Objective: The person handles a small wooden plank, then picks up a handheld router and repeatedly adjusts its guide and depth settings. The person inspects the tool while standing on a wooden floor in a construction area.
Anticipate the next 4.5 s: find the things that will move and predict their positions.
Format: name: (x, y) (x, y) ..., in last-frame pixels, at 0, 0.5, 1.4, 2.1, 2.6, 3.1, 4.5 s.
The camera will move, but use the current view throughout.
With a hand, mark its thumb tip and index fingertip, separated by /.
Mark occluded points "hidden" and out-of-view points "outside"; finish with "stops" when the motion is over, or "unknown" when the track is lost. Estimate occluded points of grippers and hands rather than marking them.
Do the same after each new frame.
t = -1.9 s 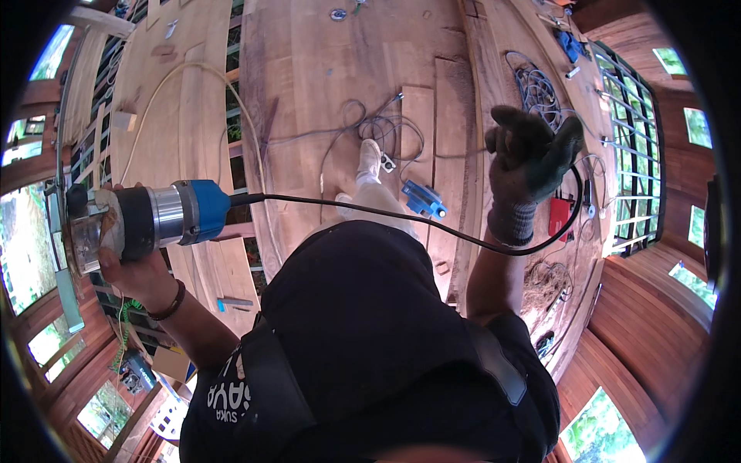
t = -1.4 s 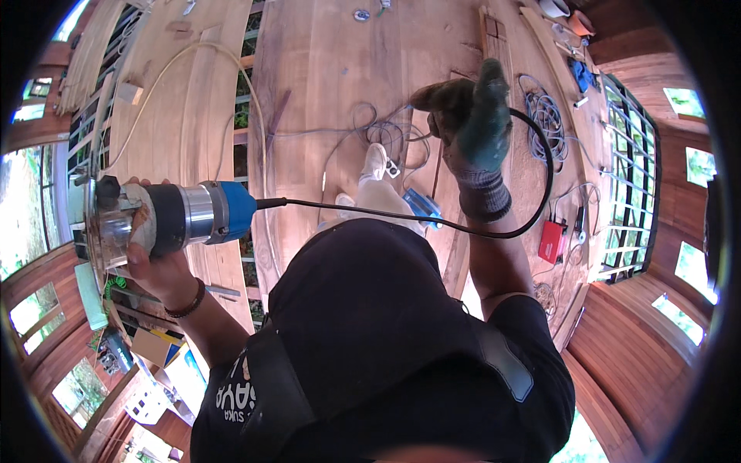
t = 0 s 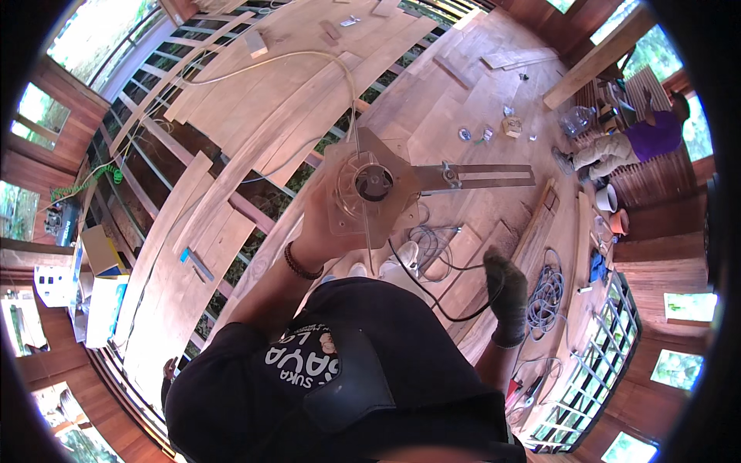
blue and silver handheld router with edge guide: (373, 183) (367, 171) (451, 269) (462, 405) (458, 410) (449, 413) (456, 424)
left hand: (393, 231)/(372, 160) (379, 198)/(360, 148) (435, 304)/(461, 243) (424, 416)/(471, 390) (424, 422)/(469, 396) (414, 420)/(464, 395) (427, 425)/(472, 406)
right hand: (488, 261)/(491, 251) (553, 313)/(554, 261) (474, 408)/(488, 376) (462, 443)/(473, 431) (461, 448)/(475, 443) (463, 436)/(478, 436) (475, 451)/(485, 453)

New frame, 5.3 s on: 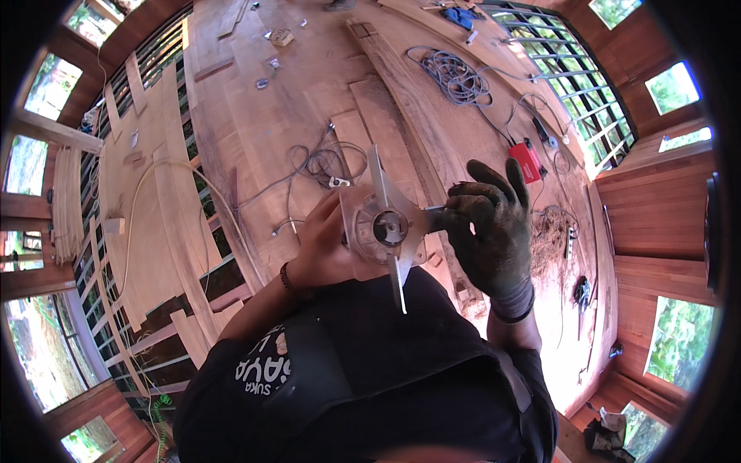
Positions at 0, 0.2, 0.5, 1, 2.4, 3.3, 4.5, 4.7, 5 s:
blue and silver handheld router with edge guide: (389, 228) (387, 228) (382, 234) (387, 235) (380, 218) (425, 254) (684, 360) (624, 320) (460, 256)
left hand: (388, 264)/(372, 196) (384, 260)/(371, 194) (383, 268)/(367, 196) (384, 262)/(369, 198) (382, 257)/(372, 191) (355, 272)/(390, 228) (202, 162)/(215, 133) (319, 189)/(331, 147) (424, 310)/(444, 213)
right hand: (448, 217)/(456, 207) (443, 209)/(452, 202) (446, 231)/(443, 194) (442, 208)/(444, 208) (448, 238)/(464, 199) (401, 271)/(390, 216) (666, 321)/(679, 311) (610, 290)/(632, 281) (396, 274)/(419, 222)

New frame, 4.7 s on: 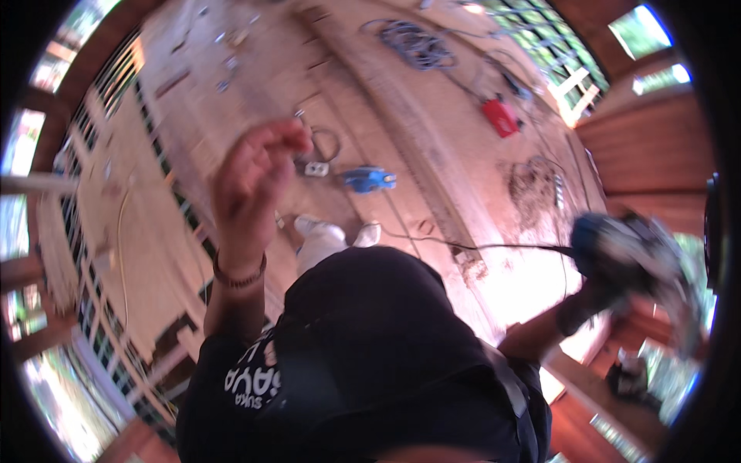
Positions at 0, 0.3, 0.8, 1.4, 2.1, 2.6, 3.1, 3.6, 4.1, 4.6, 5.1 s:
blue and silver handheld router with edge guide: (631, 257) (450, 215) (416, 237) (414, 232) (424, 218) (423, 213) (422, 221) (424, 222) (416, 221) stops
left hand: (285, 165)/(292, 121) (422, 273)/(424, 165) (397, 296)/(405, 221) (395, 285)/(405, 214) (405, 267)/(421, 197) (406, 254)/(419, 190) (402, 245)/(414, 207) (407, 249)/(417, 221) (398, 232)/(406, 205) (389, 232)/(402, 218) (380, 233)/(393, 209)
right hand: (611, 227)/(632, 217) (387, 244)/(401, 187) (394, 247)/(361, 197) (390, 242)/(360, 189) (392, 242)/(374, 189) (398, 233)/(376, 196) (393, 221)/(373, 184) (390, 237)/(374, 191) (384, 252)/(371, 194) (384, 233)/(369, 191) (390, 237)/(369, 191)

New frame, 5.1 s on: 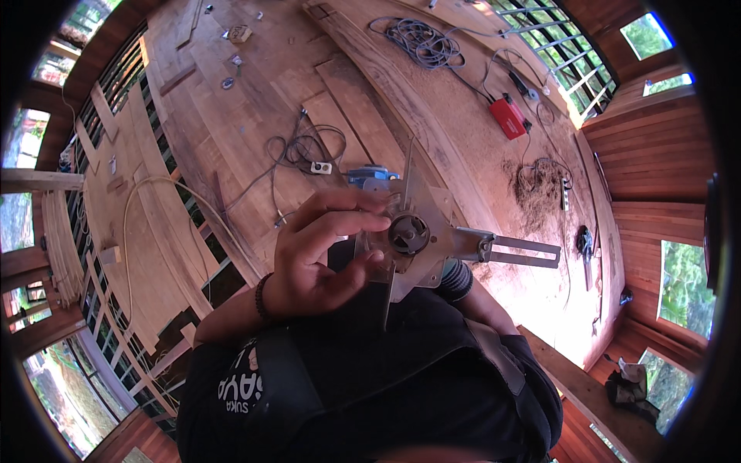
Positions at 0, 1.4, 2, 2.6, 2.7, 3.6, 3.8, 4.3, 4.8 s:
left hand: (373, 249)/(385, 227) (368, 238)/(399, 213) (372, 243)/(384, 222) (369, 239)/(398, 209) (370, 238)/(397, 208) (364, 237)/(399, 206) (370, 244)/(401, 207) (371, 243)/(392, 212) (360, 249)/(388, 222)
right hand: (386, 249)/(367, 199) (390, 236)/(369, 188) (381, 244)/(363, 198) (388, 233)/(361, 180) (390, 224)/(363, 182) (378, 246)/(362, 182) (389, 229)/(363, 184) (384, 246)/(363, 189) (380, 246)/(364, 199)

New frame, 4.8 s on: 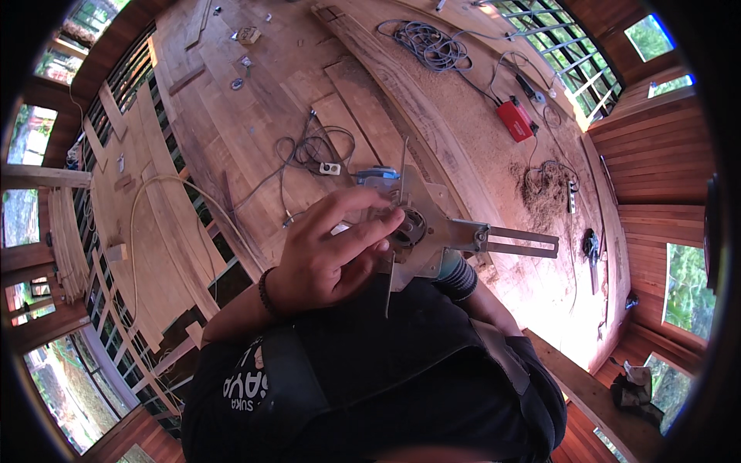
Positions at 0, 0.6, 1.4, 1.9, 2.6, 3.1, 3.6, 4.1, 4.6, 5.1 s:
blue and silver handheld router with edge guide: (409, 228) (412, 217) (414, 226) (409, 228) (410, 227) (410, 227) (396, 237) (395, 238) (404, 228) (407, 219)
left hand: (373, 240)/(401, 212) (381, 246)/(396, 214) (381, 265)/(401, 243) (376, 241)/(391, 208) (373, 247)/(389, 227) (386, 304)/(374, 145) (384, 319)/(388, 153) (378, 317)/(388, 148) (368, 267)/(375, 204) (373, 251)/(391, 218)
right hand: (391, 240)/(375, 194) (387, 236)/(377, 184) (395, 244)/(381, 199) (384, 256)/(376, 197) (376, 251)/(366, 200) (389, 264)/(371, 197) (390, 267)/(373, 193) (393, 264)/(375, 192) (388, 269)/(374, 199) (383, 236)/(367, 179)

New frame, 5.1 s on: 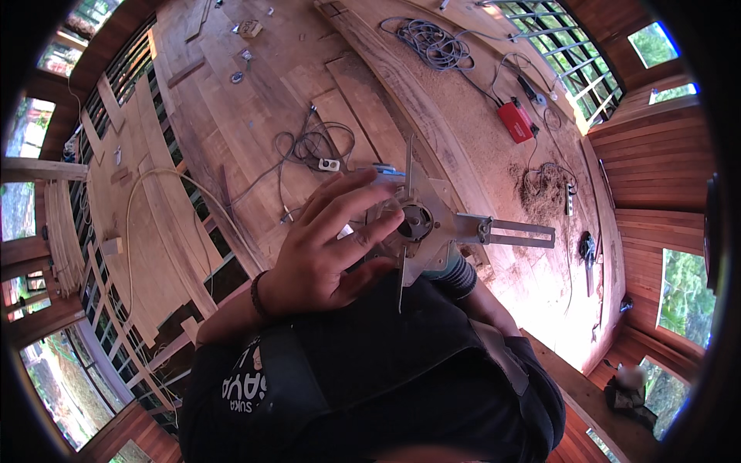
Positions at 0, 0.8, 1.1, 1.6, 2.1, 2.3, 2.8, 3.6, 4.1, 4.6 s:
blue and silver handheld router with edge guide: (415, 221) (419, 206) (414, 181) (407, 182) (402, 183) (402, 183) (399, 182) (399, 175) (402, 173) (406, 173)
left hand: (381, 253)/(400, 220) (386, 227)/(406, 197) (393, 162)/(396, 136) (386, 137)/(391, 131) (390, 137)/(383, 133) (382, 132)/(382, 132) (373, 129)/(379, 129) (365, 123)/(372, 125) stops
right hand: (389, 237)/(373, 178) (382, 240)/(385, 179) (398, 223)/(397, 194) (396, 209)/(391, 186) (390, 219)/(388, 189) (390, 216)/(388, 189) (386, 214)/(381, 190) (388, 204)/(380, 182) (391, 203)/(381, 181) (397, 204)/(387, 181)

